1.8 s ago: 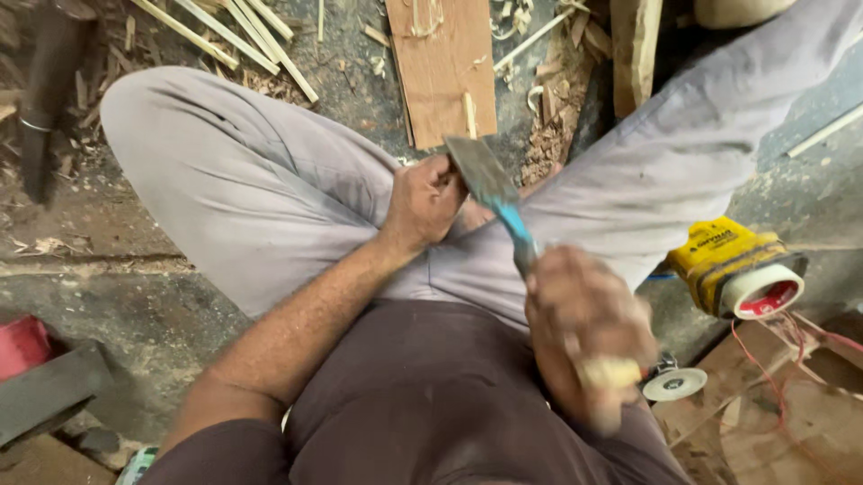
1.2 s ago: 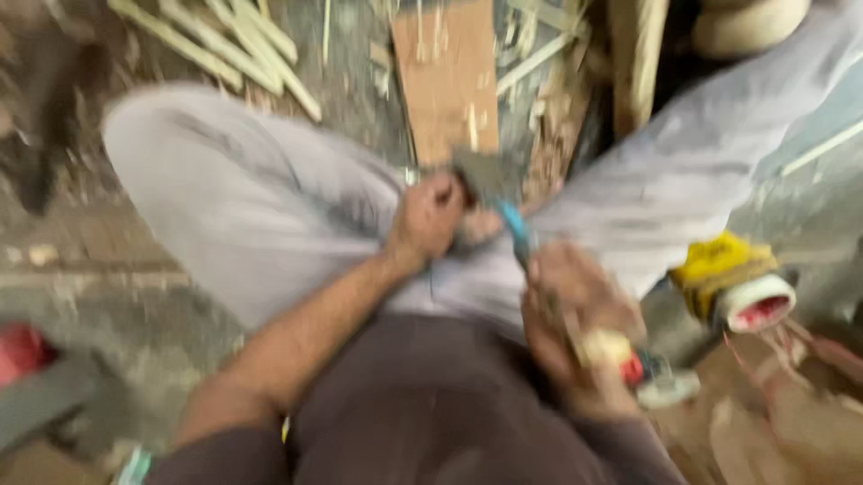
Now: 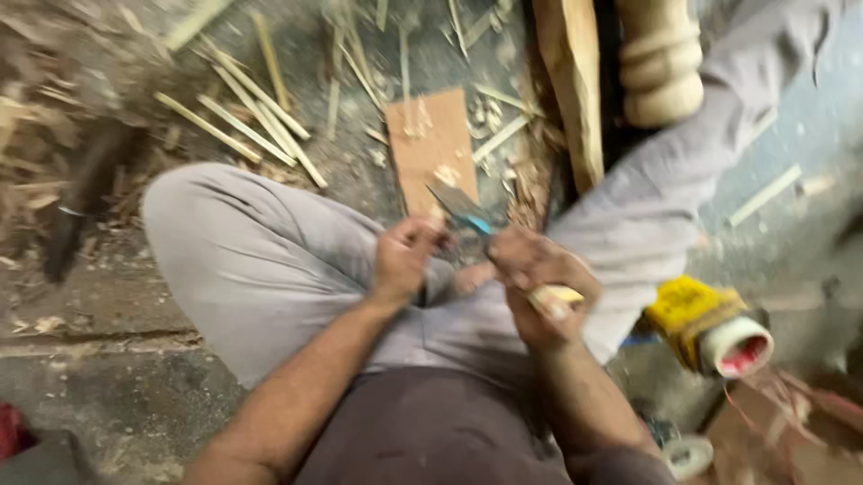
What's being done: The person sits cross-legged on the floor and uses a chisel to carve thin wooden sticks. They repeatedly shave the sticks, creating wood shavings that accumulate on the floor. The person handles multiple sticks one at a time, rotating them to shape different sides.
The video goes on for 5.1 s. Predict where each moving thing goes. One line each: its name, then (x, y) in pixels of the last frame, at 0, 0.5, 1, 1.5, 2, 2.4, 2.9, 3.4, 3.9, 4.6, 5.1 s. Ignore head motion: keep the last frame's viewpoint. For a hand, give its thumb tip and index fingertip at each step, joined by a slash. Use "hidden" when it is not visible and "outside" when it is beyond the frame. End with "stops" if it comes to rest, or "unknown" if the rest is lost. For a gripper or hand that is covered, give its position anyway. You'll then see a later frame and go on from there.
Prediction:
wood-handled chisel with blue neck: (492, 237) (486, 238) (478, 220) (535, 188) (508, 272) (471, 225) (503, 278) (489, 209) (474, 243) (504, 266) (480, 253)
thin pale wooden stick: (440, 213) (459, 224) (465, 219) (455, 202) (455, 196) (459, 221) (454, 199) (460, 214) (453, 186) (450, 196) (452, 226)
left hand: (438, 230)/(444, 237) (454, 239)/(455, 254) (465, 271)/(465, 276) (460, 241)/(463, 225) (464, 235)/(464, 242) (463, 233)/(457, 247) (464, 234)/(472, 239) (464, 241)/(470, 247) (465, 244)/(467, 251) (459, 237)/(471, 249) (448, 237)/(460, 248)
right hand: (559, 324)/(535, 294) (537, 312)/(517, 291) (528, 274)/(504, 255) (636, 194)/(597, 180) (569, 374)/(542, 332) (503, 302)/(489, 272) (557, 349)/(534, 318) (535, 279)/(509, 250) (516, 340)/(493, 298) (593, 371)/(553, 320) (538, 345)/(513, 302)

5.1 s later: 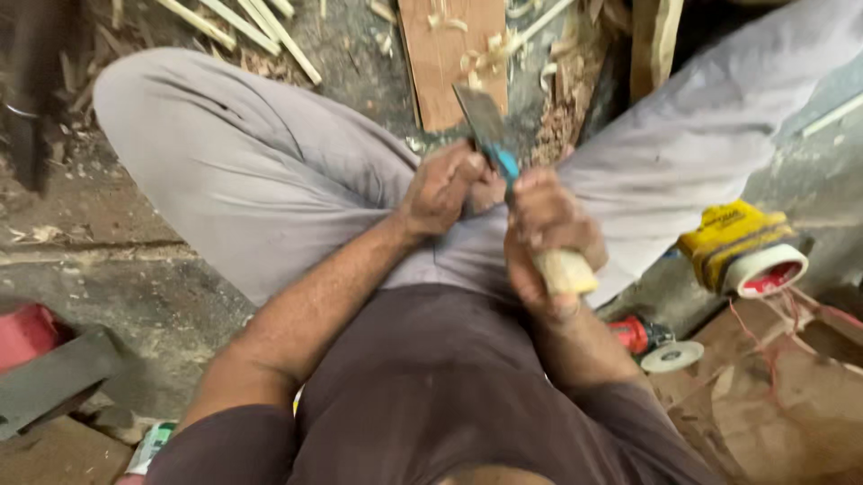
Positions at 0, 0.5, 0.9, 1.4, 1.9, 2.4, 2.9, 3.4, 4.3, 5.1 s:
wood-handled chisel with blue neck: (512, 178) (528, 204) (520, 207) (494, 125) (632, 123) (546, 224) (512, 233) (503, 179) (614, 138) (583, 202)
thin pale wooden stick: (476, 135) (473, 89) (475, 101) (480, 116) (491, 83) (467, 117) (466, 113) (469, 129) (473, 114) (471, 117)
left hand: (470, 150)/(483, 162) (470, 142)/(482, 148) (475, 150)/(485, 159) (480, 145)/(483, 156) (488, 150)/(495, 125) (472, 160)/(465, 173) (459, 160)/(468, 161) (469, 160)/(474, 162) (484, 158)/(491, 140) (483, 163)/(489, 137)
right hand: (573, 293)/(546, 238) (565, 259)/(579, 257) (523, 182)/(530, 159) (522, 242)/(507, 185) (755, 188)/(708, 141) (622, 373)/(587, 299) (574, 376)/(546, 305) (553, 298)/(530, 232) (724, 230)/(697, 167) (670, 349)/(635, 266)

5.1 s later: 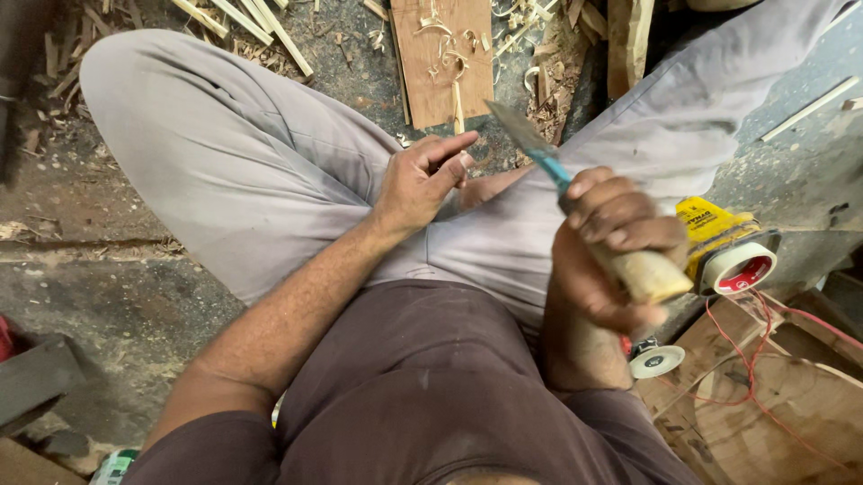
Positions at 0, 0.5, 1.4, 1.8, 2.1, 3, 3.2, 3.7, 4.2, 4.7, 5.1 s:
wood-handled chisel with blue neck: (566, 186) (503, 175) (496, 160) (479, 115) (642, 79) (546, 104) (549, 110) (564, 120) (569, 120) (525, 205) (504, 168)
thin pale wooden stick: (458, 116) (456, 98) (460, 143) (464, 124) (464, 114) (405, 58) (407, 50) (427, 97) (447, 115) (458, 117) (458, 114)
left hand: (470, 159)/(475, 136) (468, 157)/(471, 164) (461, 163)/(460, 173) (468, 149)/(469, 157) (473, 148)/(476, 118) (410, 60)/outside (390, 41)/outside (414, 107)/(422, 89) (441, 145)/(446, 127) (464, 165)/(472, 163) (461, 167)/(473, 162)
right hand: (653, 321)/(617, 247) (563, 243)/(545, 225) (560, 261)/(534, 223) (519, 154)/(507, 126) (717, 121)/(696, 84) (621, 98)/(591, 77) (620, 104)/(588, 86) (628, 163)/(607, 116) (684, 202)/(626, 135) (625, 348)/(556, 285) (553, 260)/(519, 224)

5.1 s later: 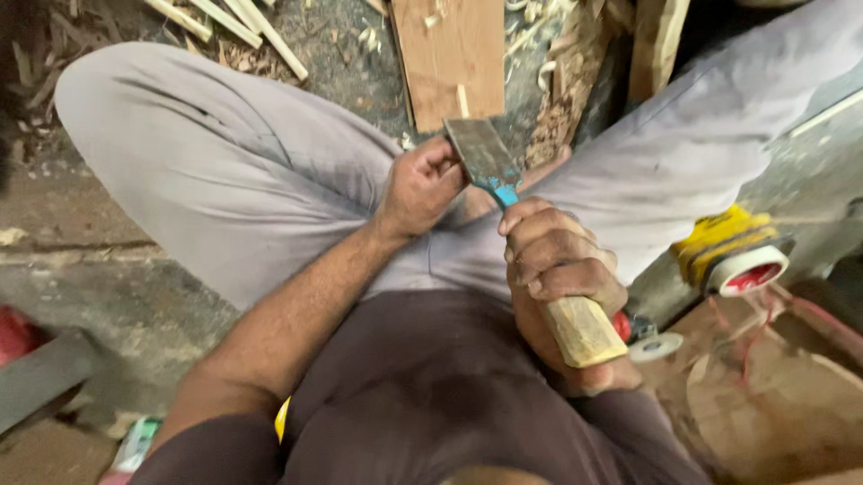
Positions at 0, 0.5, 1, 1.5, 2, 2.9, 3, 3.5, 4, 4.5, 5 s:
wood-handled chisel with blue neck: (512, 209) (501, 173) (568, 163) (512, 182) (607, 111) (545, 214) (536, 195) (554, 193) (498, 146) (565, 104) (542, 145)
thin pale wooden stick: (464, 108) (475, 148) (477, 120) (468, 111) (475, 121) (478, 109) (477, 107) (486, 109) (498, 145) (465, 114) (428, 66)
left hand: (466, 165)/(479, 159) (475, 170)/(470, 169) (482, 166)/(480, 161) (478, 168)/(468, 174) (483, 167)/(487, 142) (493, 160)/(468, 175) (491, 166)/(469, 180) (497, 173)/(470, 186) (501, 178)/(475, 188) (454, 167)/(455, 139) (430, 151)/(423, 110)
right hand: (560, 317)/(526, 267) (539, 270)/(511, 212) (658, 305)/(590, 219) (582, 316)/(526, 237) (750, 205)/(667, 125) (642, 377)/(565, 277) (627, 354)/(555, 263) (682, 352)/(586, 261) (576, 259)/(527, 184) (682, 156)/(612, 93) (585, 196)/(535, 125)

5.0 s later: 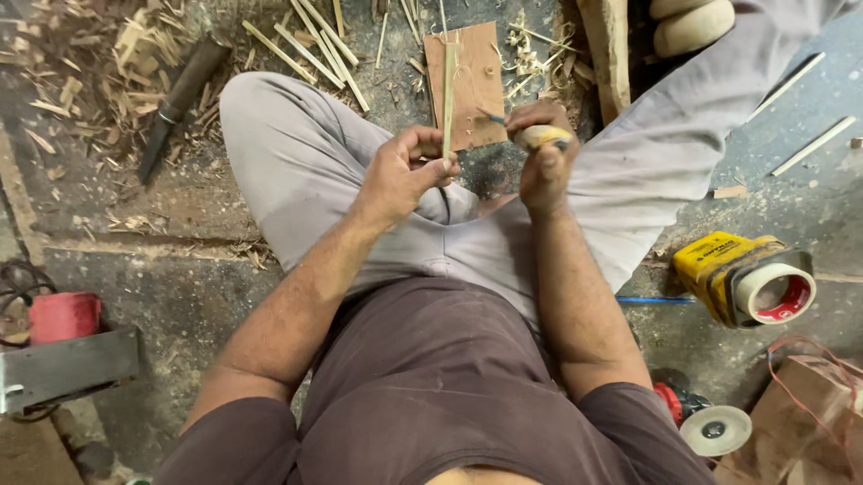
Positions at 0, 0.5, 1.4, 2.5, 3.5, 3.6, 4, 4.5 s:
wood-handled chisel with blue neck: (520, 128) (510, 107) (516, 107) (484, 163) (488, 181) (465, 133) (462, 124) (549, 142)
thin pale wooden stick: (448, 105) (458, 96) (446, 109) (461, 136) (462, 139) (467, 158) (466, 152) (462, 129)
left hand: (447, 163)/(445, 141) (452, 126)/(451, 102) (450, 114)/(458, 104) (460, 172)/(461, 183) (464, 172)/(464, 177) (467, 175)/(464, 183) (469, 166)/(468, 172) (470, 157)/(477, 145)
right hand: (552, 152)/(519, 126) (473, 102)/(493, 72) (555, 111)/(544, 93) (531, 235)/(515, 224) (479, 165)/(493, 193) (494, 181)/(490, 188) (502, 174)/(484, 165) (652, 193)/(606, 163)

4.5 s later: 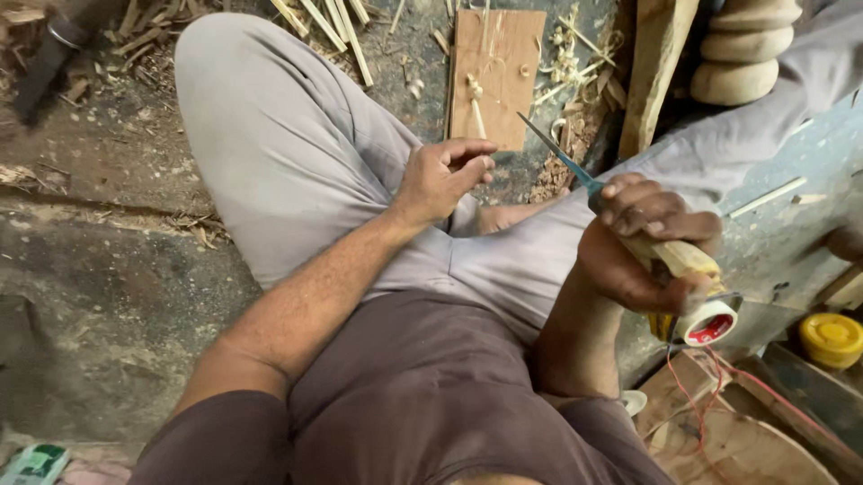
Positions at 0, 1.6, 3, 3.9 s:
wood-handled chisel with blue neck: (599, 195) (526, 223) (510, 174) (581, 37)
thin pale wooden stick: (479, 124) (476, 132) (484, 171) (464, 99)
left hand: (484, 161)/(490, 145) (474, 180)/(471, 187) (476, 216)/(463, 223) (422, 113)/(437, 95)
right hand: (702, 290)/(655, 236) (510, 215)/(517, 217) (521, 203)/(524, 190) outside

